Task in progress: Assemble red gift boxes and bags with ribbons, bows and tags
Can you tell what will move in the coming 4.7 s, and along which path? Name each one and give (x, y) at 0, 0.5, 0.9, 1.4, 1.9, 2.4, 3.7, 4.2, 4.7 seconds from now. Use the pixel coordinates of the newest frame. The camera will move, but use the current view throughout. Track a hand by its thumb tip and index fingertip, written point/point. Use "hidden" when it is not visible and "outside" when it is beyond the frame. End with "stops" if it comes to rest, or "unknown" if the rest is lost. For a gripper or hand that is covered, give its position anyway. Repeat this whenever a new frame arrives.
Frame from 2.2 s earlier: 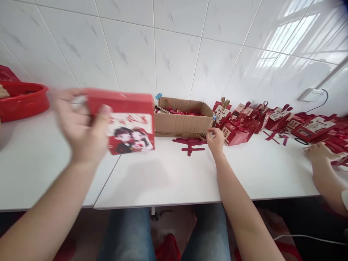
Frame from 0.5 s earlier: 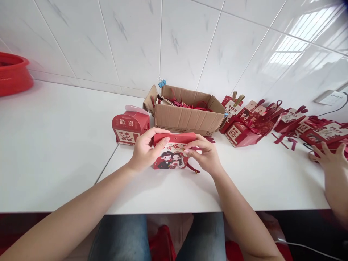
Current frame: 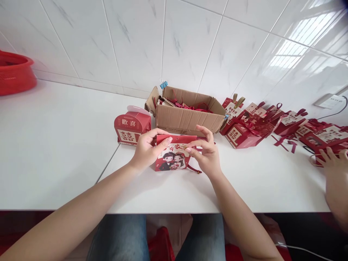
red gift bag with wedding couple picture: (174, 153) (175, 156) (175, 157) (175, 152) (178, 147) (180, 148) stops
gold handle strap: hidden hidden hidden hidden (184, 165) (185, 165) (179, 166) (181, 167) (187, 181)
left hand: (172, 139)/(169, 139) (176, 148)/(175, 149) (177, 148)/(176, 148) (172, 142)/(173, 132) (180, 158)/(181, 159) (178, 155)/(179, 157) (175, 150)/(176, 154) (176, 154)/(179, 156) (177, 160)/(179, 168)
right hand: (186, 147)/(185, 148) (187, 151)/(184, 153) (188, 150)/(188, 151) (193, 157)/(189, 158) (185, 168)/(185, 166) (185, 160)/(187, 156) (179, 165)/(178, 152) (182, 165)/(183, 161) (189, 173)/(187, 173)

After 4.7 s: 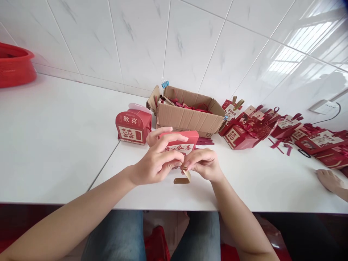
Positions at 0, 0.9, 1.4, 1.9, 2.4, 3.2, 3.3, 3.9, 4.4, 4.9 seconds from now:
red gift bag with wedding couple picture: (181, 147) (177, 151) (176, 151) (176, 156) (176, 157) (181, 154) (184, 154) (196, 148) (175, 162) (178, 164)
gold handle strap: (186, 178) (183, 163) (182, 160) (178, 158) (179, 159) (180, 156) (184, 152) (186, 144) (160, 154) (166, 158)
left hand: (177, 157)/(179, 165) (174, 143)/(174, 135) (174, 140)/(169, 124) (176, 143)/(172, 146) (177, 144)/(173, 148) (178, 148)/(176, 145) (184, 156)/(172, 137) (176, 147)/(174, 148) (170, 140)/(165, 122) (167, 159)/(181, 154)
right hand: (188, 170)/(187, 170) (189, 156)/(188, 151) (186, 150)/(187, 148) (181, 150)/(183, 149) (183, 149)/(183, 149) (186, 150)/(191, 147) (190, 149)/(196, 151) (208, 136)/(212, 144) (175, 174)/(183, 173) (182, 168)/(189, 167)

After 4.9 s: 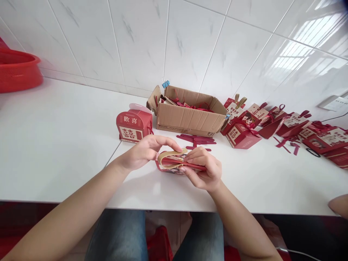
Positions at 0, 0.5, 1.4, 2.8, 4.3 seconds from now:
red gift bag with wedding couple picture: (177, 163) (179, 162) (180, 162) (186, 151) (184, 150)
gold handle strap: (165, 157) (168, 157) (169, 155) (168, 163) (171, 162)
left hand: (165, 158)/(180, 154) (177, 158)/(184, 155) (179, 154)/(185, 151) (179, 163)/(178, 163) (178, 159)/(186, 157)
right hand: (181, 167)/(188, 166) (183, 163)/(190, 162) (183, 162)/(190, 162) (181, 161)/(183, 154) (189, 157)/(180, 159)

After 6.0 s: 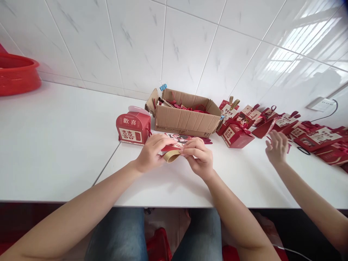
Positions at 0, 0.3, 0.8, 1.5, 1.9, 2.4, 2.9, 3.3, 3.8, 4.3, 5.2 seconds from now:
red gift bag with wedding couple picture: (176, 143) (182, 150) (185, 147) (188, 152) (188, 146) (205, 122) (243, 136) (229, 134) (236, 128) (233, 124) (242, 125)
gold handle strap: (172, 155) (193, 138) (195, 126) (210, 132) (205, 124) (218, 92) (258, 122) (240, 120) (248, 114) (244, 110) (254, 111)
left hand: (176, 152)/(178, 145) (179, 151)/(172, 129) (178, 147)/(174, 134) (179, 152)/(176, 137) (177, 146)/(173, 136) (171, 137)/(167, 126) (175, 145)/(172, 133) (177, 148)/(174, 135) (178, 150)/(176, 138) (177, 148)/(175, 138) (177, 151)/(176, 139)
right hand: (185, 151)/(180, 155) (197, 142)/(196, 141) (198, 135)/(202, 125) (205, 133)/(205, 137) (210, 130)/(204, 127) (207, 133)/(214, 124) (243, 142)/(251, 142) (227, 139)/(235, 138) (230, 134)/(241, 133) (227, 130)/(236, 129) (227, 130)/(238, 130)

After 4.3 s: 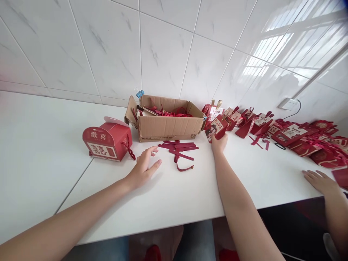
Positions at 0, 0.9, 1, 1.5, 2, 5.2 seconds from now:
red gift bag with wedding couple picture: (217, 128) (225, 129) (224, 129) (225, 132) (225, 132) hidden
gold handle strap: (225, 115) (234, 115) (232, 115) (233, 116) (233, 116) hidden
red gift box with arched flaps: (108, 141) (108, 141) (108, 141) (109, 142) (142, 158) (147, 163)
left hand: (160, 160)/(158, 148) (161, 163)/(159, 150) (162, 165)/(161, 149) (124, 138)/(81, 122) (133, 153)/(131, 131) (101, 141)/(93, 142)
right hand: (212, 134)/(221, 132) (213, 134)/(223, 133) (212, 134)/(219, 133) (216, 141)/(221, 138) (183, 134)/(182, 131) (185, 142)/(182, 141)

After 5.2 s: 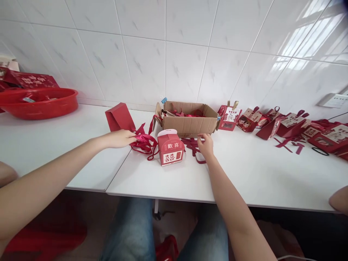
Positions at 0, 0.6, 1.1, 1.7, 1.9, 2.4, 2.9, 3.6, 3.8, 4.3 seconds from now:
long red satin ribbon: (142, 141) (133, 137) (176, 208) (172, 179) (173, 169) (174, 175) (175, 173) (177, 172) (175, 169) (175, 160)
left hand: (140, 132)/(136, 133) (139, 133)/(139, 129) (161, 191)/(155, 190) (174, 155)/(173, 151) (168, 136)/(167, 131) (163, 138)/(167, 140) (165, 142)/(171, 143) (179, 138)/(178, 141) (177, 130)/(176, 135) (165, 114)/(168, 117)
right hand: (199, 138)/(197, 137) (176, 148)/(176, 143) (166, 190)/(179, 200) (170, 157)/(172, 160) (172, 145)/(177, 152) (173, 147)/(184, 158) (174, 147)/(187, 159) (176, 143)/(179, 151) (182, 139)/(187, 150) (173, 118)/(176, 126)

